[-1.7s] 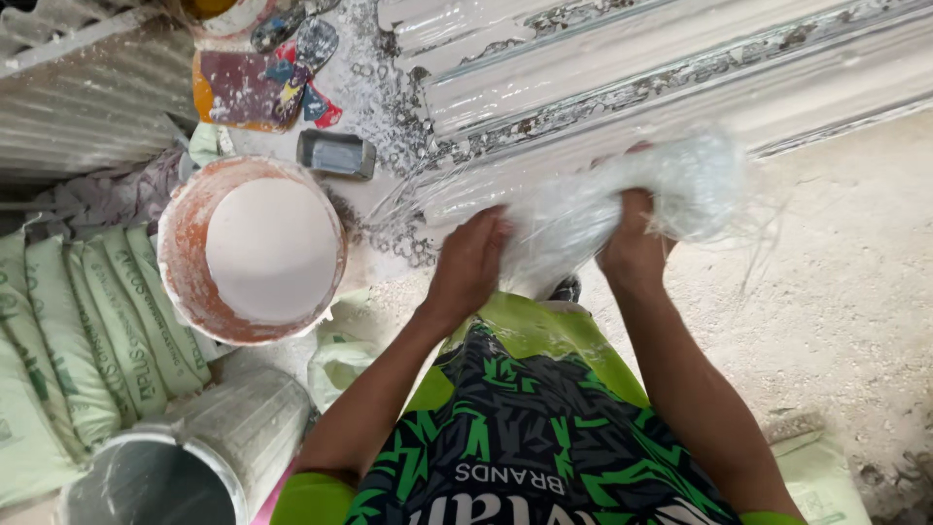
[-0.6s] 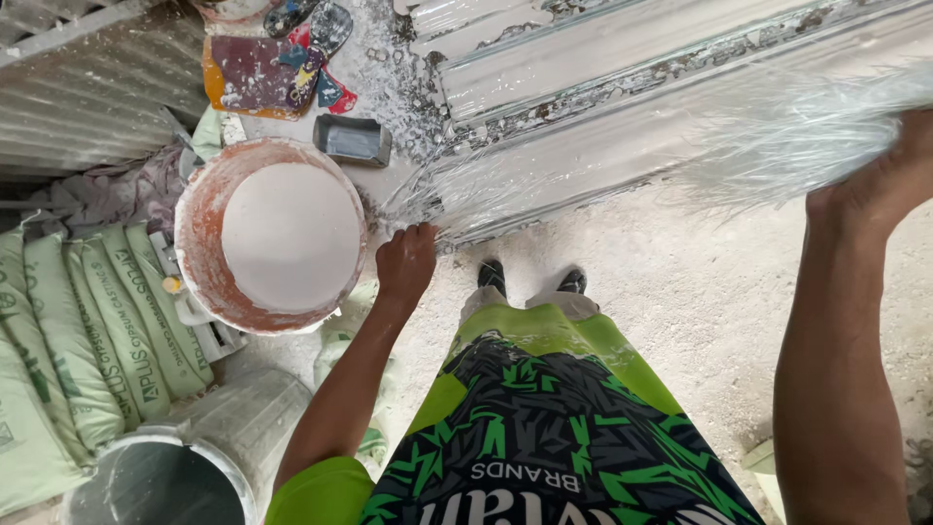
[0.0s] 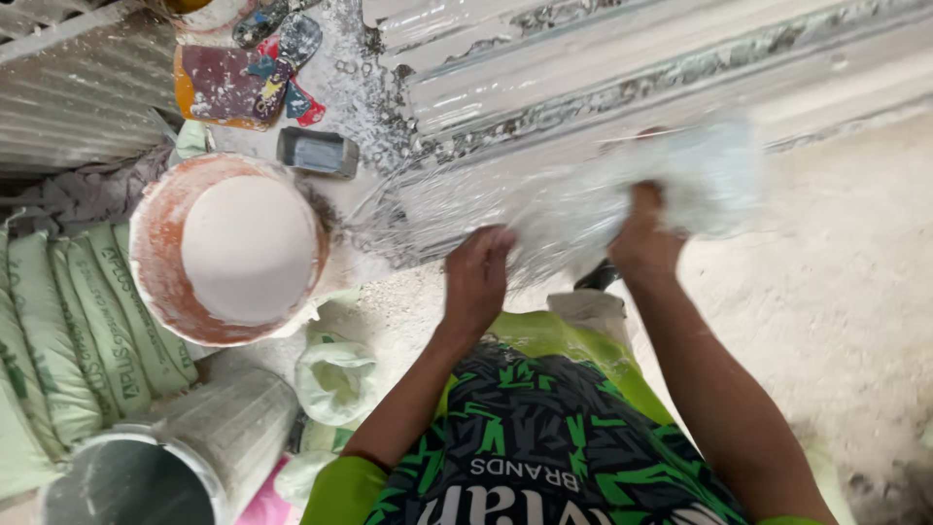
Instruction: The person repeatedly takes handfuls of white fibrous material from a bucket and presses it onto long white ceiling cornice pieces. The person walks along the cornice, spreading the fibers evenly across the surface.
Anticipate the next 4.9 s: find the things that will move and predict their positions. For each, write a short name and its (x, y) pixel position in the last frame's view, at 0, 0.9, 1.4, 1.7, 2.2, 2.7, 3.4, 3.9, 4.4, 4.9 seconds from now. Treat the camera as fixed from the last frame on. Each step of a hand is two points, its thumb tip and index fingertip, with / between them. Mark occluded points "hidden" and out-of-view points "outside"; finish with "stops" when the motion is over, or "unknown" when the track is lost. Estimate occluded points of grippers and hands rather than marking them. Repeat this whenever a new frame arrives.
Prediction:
bundle of white fiberglass strands: (653, 178) (915, 4) outside (802, 117) (791, 113) (892, 42) (905, 32) outside outside outside
left hand: (510, 243)/(510, 234) (502, 218)/(476, 209) (554, 201)/(545, 202) (684, 220)/(676, 183) (682, 194)/(667, 175) (629, 175)/(600, 167) (841, 142)/(834, 120) (742, 135)/(704, 127) (746, 146)/(713, 134) (772, 143)/(753, 143)
right hand: (640, 184)/(647, 153) outside outside (833, 106)/(827, 92) (835, 98)/(839, 90) (884, 66)/(880, 45) (894, 55)/(874, 44) outside outside outside

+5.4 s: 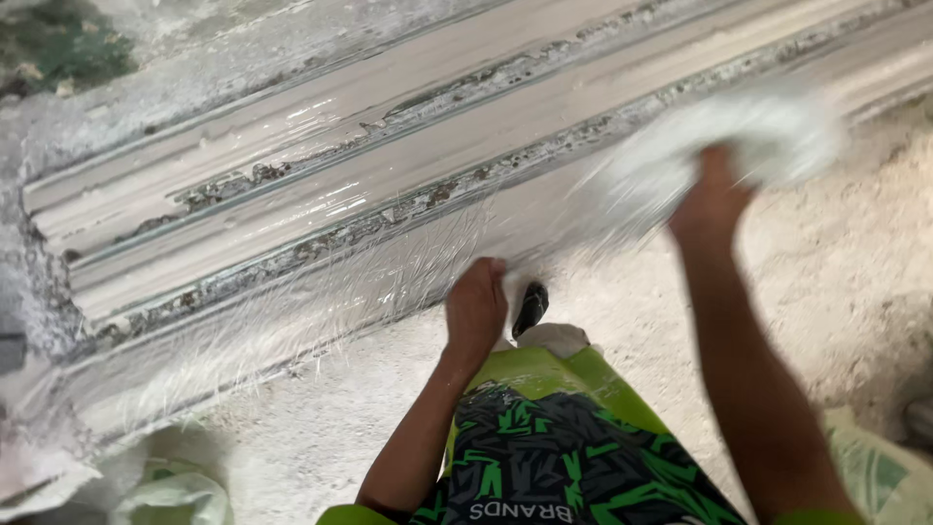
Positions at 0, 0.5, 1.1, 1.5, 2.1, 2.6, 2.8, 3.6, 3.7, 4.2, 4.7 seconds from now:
bundle of white fiberglass strands: (711, 134) (623, 207) (683, 167) (851, 7) outside (904, 40) outside (830, 69) (831, 81) (871, 61) outside
left hand: (500, 265)/(502, 267) (549, 256)/(553, 254) (639, 226)/(627, 222) (548, 229)/(514, 229) (601, 202)/(588, 210) (688, 183)/(677, 188) (661, 178)/(633, 168) (780, 151)/(746, 140) (797, 155)/(789, 159) (830, 127)/(799, 118) (747, 136)/(711, 130)
right hand: (704, 162)/(722, 139) (620, 211)/(640, 185) (669, 178)/(671, 159) (862, 10)/(854, 24) outside (925, 66)/(929, 36) outside (861, 62)/(835, 70) (825, 81)/(800, 87) (905, 53)/(861, 65) outside

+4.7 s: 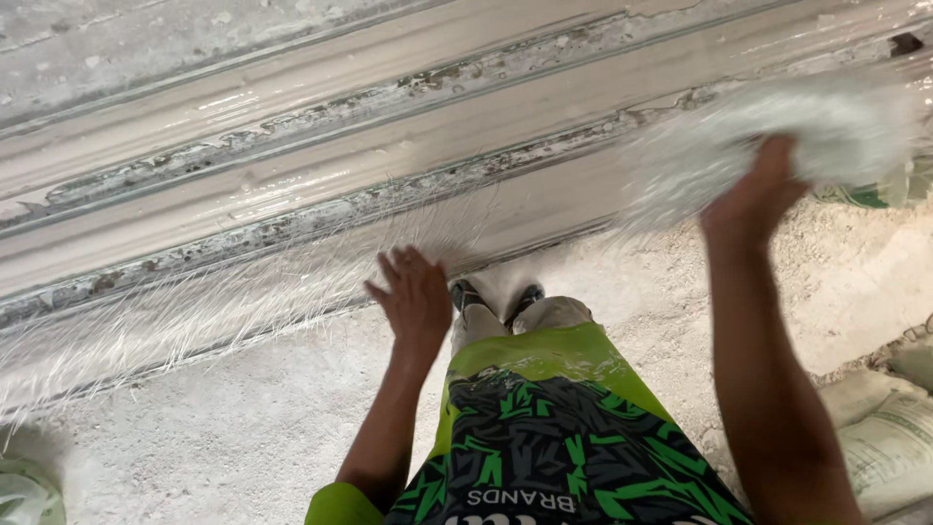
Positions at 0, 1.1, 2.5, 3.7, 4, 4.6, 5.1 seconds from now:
bundle of white fiberglass strands: (765, 134) (692, 267) (759, 124) (763, 100) (846, 65) (914, 48) outside
left hand: (447, 253)/(417, 240) (647, 264)/(629, 249) (508, 248)/(508, 244) (603, 224)/(600, 230) (555, 215)/(523, 208) (593, 207)/(553, 195) (634, 191)/(611, 198)
right hand: (757, 148)/(764, 124) (682, 263)/(694, 246) (754, 129)/(741, 135) (783, 101)/(748, 122) (821, 78)/(818, 78) outside/(908, 66) outside

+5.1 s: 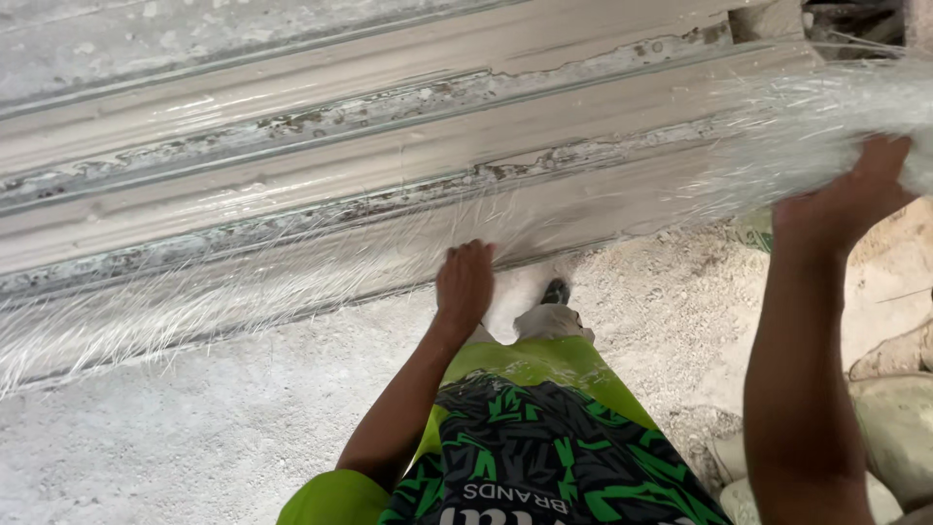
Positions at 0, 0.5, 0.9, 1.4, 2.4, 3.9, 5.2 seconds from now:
bundle of white fiberglass strands: (845, 124) (802, 132) (720, 165) (870, 104) (912, 111) outside outside
left hand: (493, 244)/(476, 247) (543, 244)/(547, 241) (697, 225)/(685, 216) (597, 230)/(572, 207) (678, 221)/(681, 219) (739, 169)/(709, 167) (861, 183)/(842, 180)
right hand: (882, 144)/(861, 139) (811, 142)/(792, 145) (724, 171)/(707, 180) (874, 107)/(849, 101) outside/(910, 98) outside outside

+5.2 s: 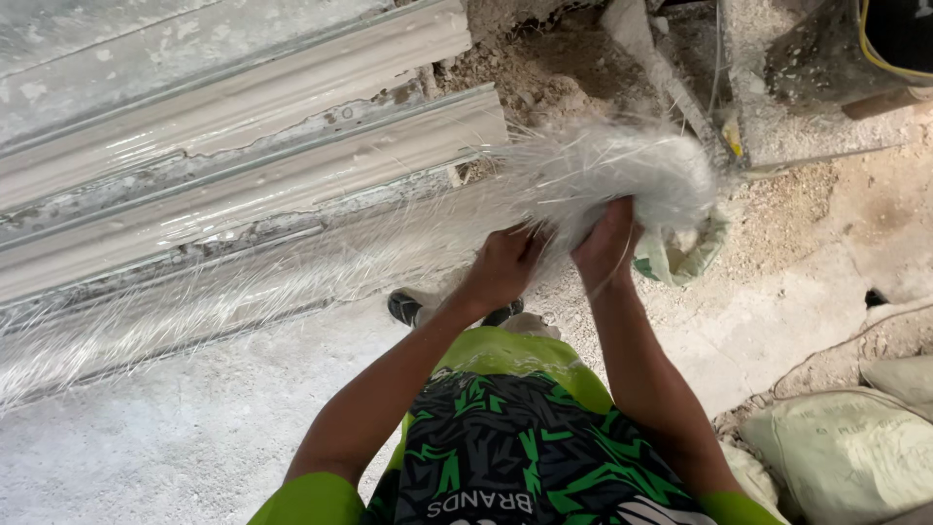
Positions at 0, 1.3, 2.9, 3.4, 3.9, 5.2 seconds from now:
bundle of white fiberglass strands: (612, 175) (658, 49) (172, 297) (166, 162) outside outside
left hand: (540, 237)/(540, 231) (358, 266)/(368, 259) (124, 418)/(147, 412) outside outside outside
right hand: (644, 183)/(626, 167) (702, 71)/(679, 53) (201, 291)/(212, 280) (151, 120)/(156, 130) outside outside

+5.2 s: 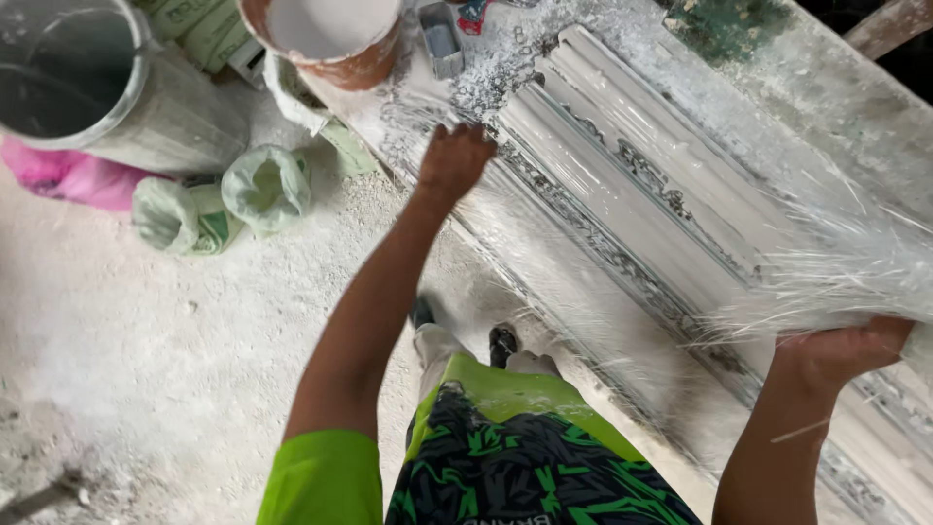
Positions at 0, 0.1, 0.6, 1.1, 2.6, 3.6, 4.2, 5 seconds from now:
bundle of white fiberglass strands: (860, 277) (839, 276) (764, 288) (730, 345) (642, 216) (846, 296) (676, 222) (879, 346)
left hand: (483, 155)/(491, 150) (465, 144)/(466, 140) (454, 128)/(460, 120) (448, 139)/(458, 135) (561, 188)/(574, 195) (525, 124)/(529, 131) (563, 198)/(569, 214) (616, 218)/(622, 221)
right hand: (902, 291)/(879, 270) (884, 292)/(856, 271) (770, 298)/(753, 274) (733, 354)/(728, 329) (659, 269)/(663, 244) (891, 321)/(913, 274) (692, 262)/(693, 234) (855, 367)/(838, 329)

